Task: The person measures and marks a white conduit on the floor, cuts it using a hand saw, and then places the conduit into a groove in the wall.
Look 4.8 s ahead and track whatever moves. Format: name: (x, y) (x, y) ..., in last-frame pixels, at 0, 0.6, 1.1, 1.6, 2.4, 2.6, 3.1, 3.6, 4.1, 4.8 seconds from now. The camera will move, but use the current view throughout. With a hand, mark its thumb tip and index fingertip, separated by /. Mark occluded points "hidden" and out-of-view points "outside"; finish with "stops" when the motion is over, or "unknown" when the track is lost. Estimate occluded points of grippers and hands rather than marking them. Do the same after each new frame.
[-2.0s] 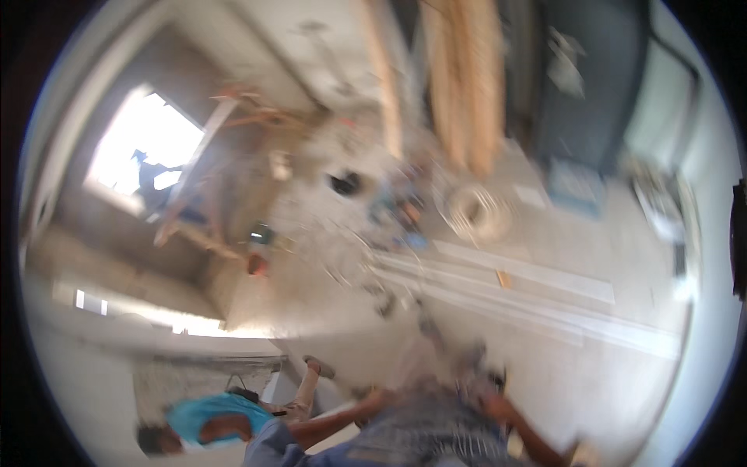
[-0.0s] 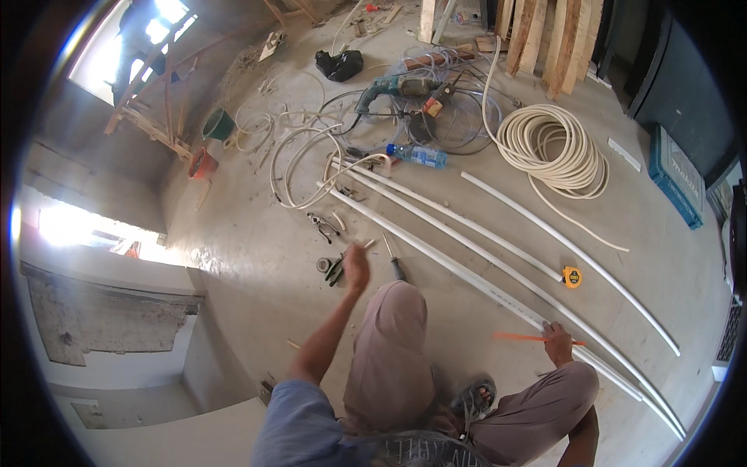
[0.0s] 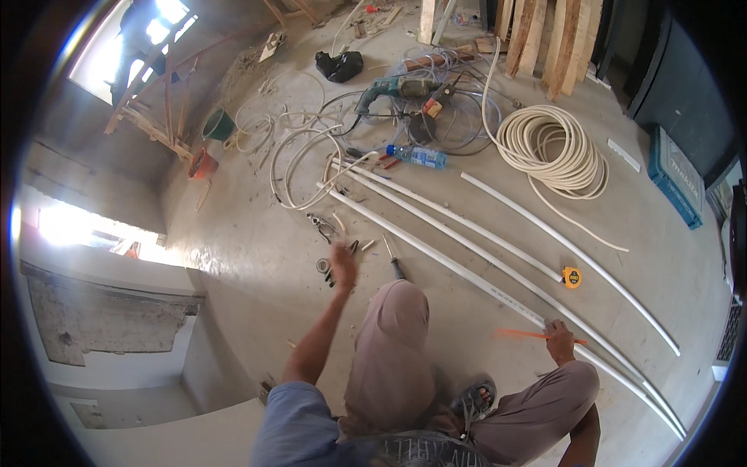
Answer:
orange hacksaw blade: (531, 335) (530, 320) (602, 321) (603, 349) (501, 369) (521, 390) (501, 386) (505, 383) (473, 385) (552, 423)
pair of white conduits: (490, 290) (485, 283) (464, 223) (452, 164) (348, 256) (346, 280) (329, 273) (335, 268) (318, 268) (486, 354)
white cable with plug: (303, 169) (291, 181) (281, 190) (340, 171) (329, 189) stops
left hand: (342, 247)/(342, 246) (234, 305)/(240, 301) (215, 260)/(224, 255) (306, 146)/(306, 129) (209, 172)/(210, 170) (182, 186)/(182, 185) (179, 188)/(183, 184) (188, 181)/(188, 181) (191, 188)/(202, 182) (289, 208)/(274, 191)
right hand: (546, 333)/(547, 321) (539, 322)/(540, 309) (620, 322)/(621, 303) (619, 352)/(627, 328) (519, 385)/(537, 366) (534, 403)/(542, 389) (511, 399)/(516, 381) (513, 397)/(525, 372) (496, 393)/(510, 367) (603, 436)/(597, 428)

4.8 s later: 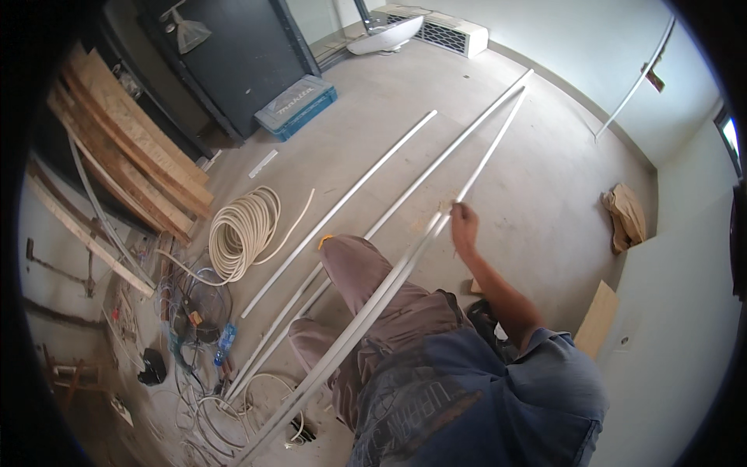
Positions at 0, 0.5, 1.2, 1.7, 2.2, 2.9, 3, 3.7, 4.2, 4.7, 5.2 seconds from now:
orange hacksaw blade: (431, 266) (464, 212) (490, 194) (497, 192) (463, 201) (494, 205) (474, 213) (386, 241) (409, 264) (417, 266) (387, 257)
pair of white conduits: (356, 330) (360, 332) (328, 384) (348, 355) (371, 334) (369, 330) (368, 334) (340, 348) (339, 347) (340, 349) (362, 341)
left hand: (234, 442)/(219, 446) (228, 434)/(216, 436) (272, 429)/(281, 425) (262, 408)/(261, 426) (413, 286)/(400, 266) (404, 292)/(392, 279) (401, 292)/(389, 280) (398, 289)/(387, 276) (400, 290)/(388, 270) (399, 291)/(388, 273) (401, 296)/(387, 285)
right hand: (452, 208)/(448, 214) (433, 218)/(425, 228) (454, 198)/(449, 209) (450, 209)/(447, 210) (433, 218)/(415, 232) (483, 248)/(479, 248) (475, 259)/(472, 258) (423, 267)/(424, 259) (438, 285)/(439, 277) (442, 289)/(442, 282) (423, 291)/(423, 281)

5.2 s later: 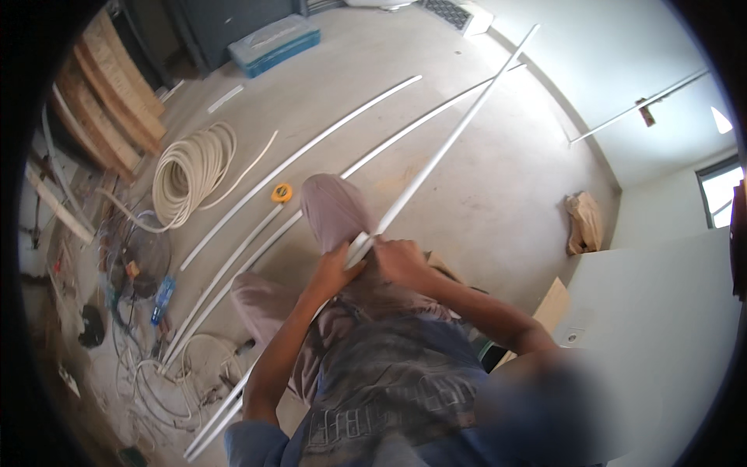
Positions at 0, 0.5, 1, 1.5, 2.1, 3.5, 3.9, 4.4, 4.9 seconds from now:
orange hacksaw blade: (354, 218) (335, 256) (340, 264) (334, 238) (337, 236) (358, 266) (350, 264) (352, 260) (339, 242)
pair of white conduits: (317, 309) (286, 316) (264, 340) (270, 341) (259, 365) (263, 341) (269, 346) (281, 332) (274, 338)
left hand: (364, 263)/(349, 249) (323, 272)/(308, 266) (329, 278)/(315, 272) (340, 275)/(327, 266) (350, 272)/(339, 259) (329, 270)/(317, 264) (335, 274)/(321, 269) stops
right hand: (389, 261)/(389, 250) (367, 284)/(368, 276) (364, 287)/(365, 279) (365, 276)/(365, 267) (374, 270)/(370, 259) (391, 292)/(397, 286) (392, 301)/(395, 294) (375, 285)/(374, 277) (372, 282)/(371, 268)

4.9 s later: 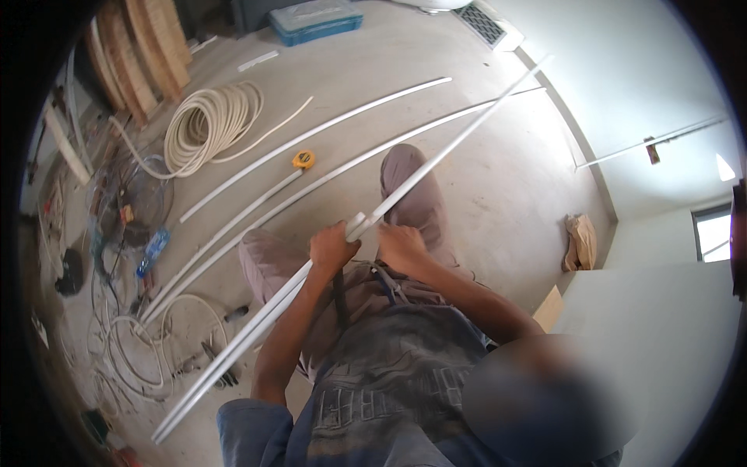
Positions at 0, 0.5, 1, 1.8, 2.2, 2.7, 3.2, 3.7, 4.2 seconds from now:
orange hacksaw blade: (365, 210) (394, 242) (359, 232) (303, 215) (317, 223) (293, 201) (312, 217) (331, 234) (319, 227)
pair of white conduits: (278, 304) (273, 311) (266, 302) (246, 327) (244, 321) (236, 331) (219, 353) (236, 327) (237, 325)
left hand: (358, 243)/(344, 234) (355, 239)/(342, 230) (340, 229)/(328, 218) (308, 247)/(298, 238) (305, 244)/(297, 234) (311, 241)/(299, 229) (309, 236)/(303, 231) (302, 246)/(293, 236) (301, 242)/(293, 234)
right hand: (394, 255)/(393, 242) (421, 272)/(420, 264) (423, 270)/(419, 261) (344, 251)/(345, 242) (351, 255)/(350, 245) (336, 237)/(337, 231) (354, 250)/(353, 241) (375, 269)/(372, 258) (358, 255)/(355, 248)

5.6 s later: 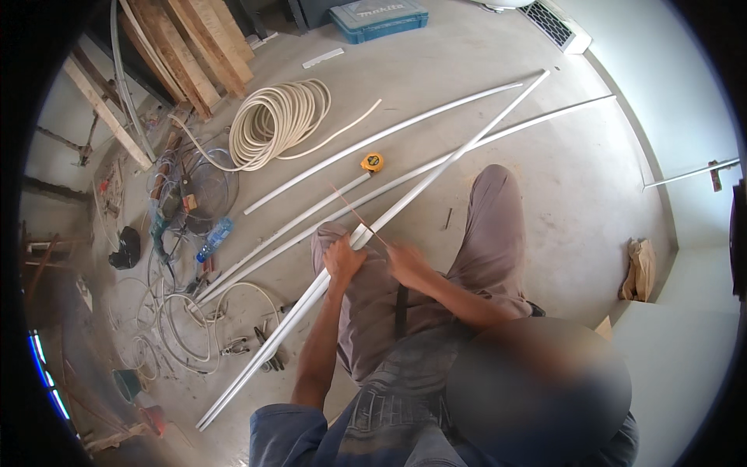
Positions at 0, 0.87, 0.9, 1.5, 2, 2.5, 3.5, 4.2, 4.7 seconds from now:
orange hacksaw blade: (360, 218) (381, 248) (386, 257) (373, 178) (358, 188) (357, 159) (343, 193) (431, 158) (378, 160)
pair of white conduits: (294, 315) (285, 327) (287, 324) (279, 336) (271, 349) (279, 351) (342, 312) (308, 367) (303, 384)
short white conduit piece: hidden (452, 161) (452, 161) (452, 161) (452, 161) (452, 161) (452, 161) (443, 121) (422, 128)
left hand: (359, 249)/(350, 241) (354, 244)/(347, 238) (354, 242)/(346, 235) (361, 248)/(350, 235) (361, 243)/(348, 230) (365, 251)/(356, 237) (374, 292)/(357, 287) (399, 308)/(386, 295) (406, 309)/(392, 296)
right hand: (393, 260)/(392, 253) (405, 275)/(406, 273) (414, 284)/(414, 281) (405, 209)/(411, 213) (390, 188)/(389, 183) (395, 149)/(398, 148) (383, 182)/(372, 173) (414, 181)/(432, 180) (378, 188)/(394, 183)

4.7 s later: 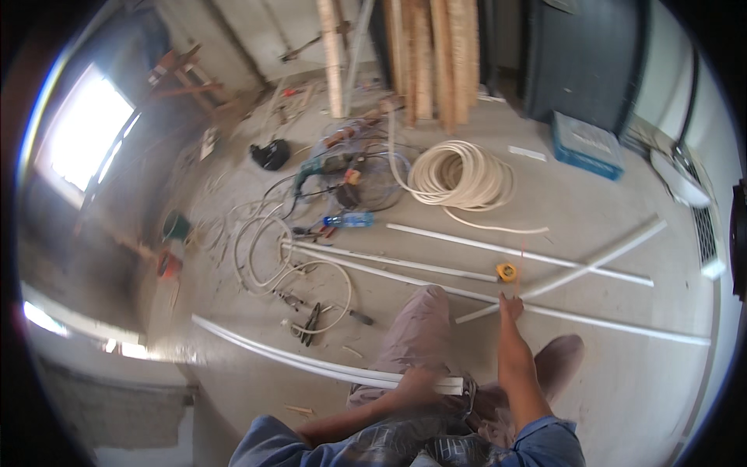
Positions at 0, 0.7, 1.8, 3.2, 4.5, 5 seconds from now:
orange hacksaw blade: (519, 271) (482, 275) hidden (498, 308) (410, 332) hidden
pair of white conduits: (327, 369) (328, 366) (308, 336) (301, 350) (295, 351) (306, 357)
long white conduit: (490, 299) (506, 300) (428, 297) (467, 319) (440, 343) (445, 357)
short white conduit piece: (568, 277) (557, 231) stops
left hand: (445, 393)/(446, 377) (451, 398)/(453, 378) (449, 338)/(453, 314) (453, 355)/(457, 341) (442, 385)/(430, 363) (353, 348)/(335, 345)
right hand: (502, 291)/(514, 298) (504, 290)/(510, 290) (526, 328)/(529, 304) (516, 337)/(513, 328) (449, 375)/(446, 365) (436, 395)/(435, 380)

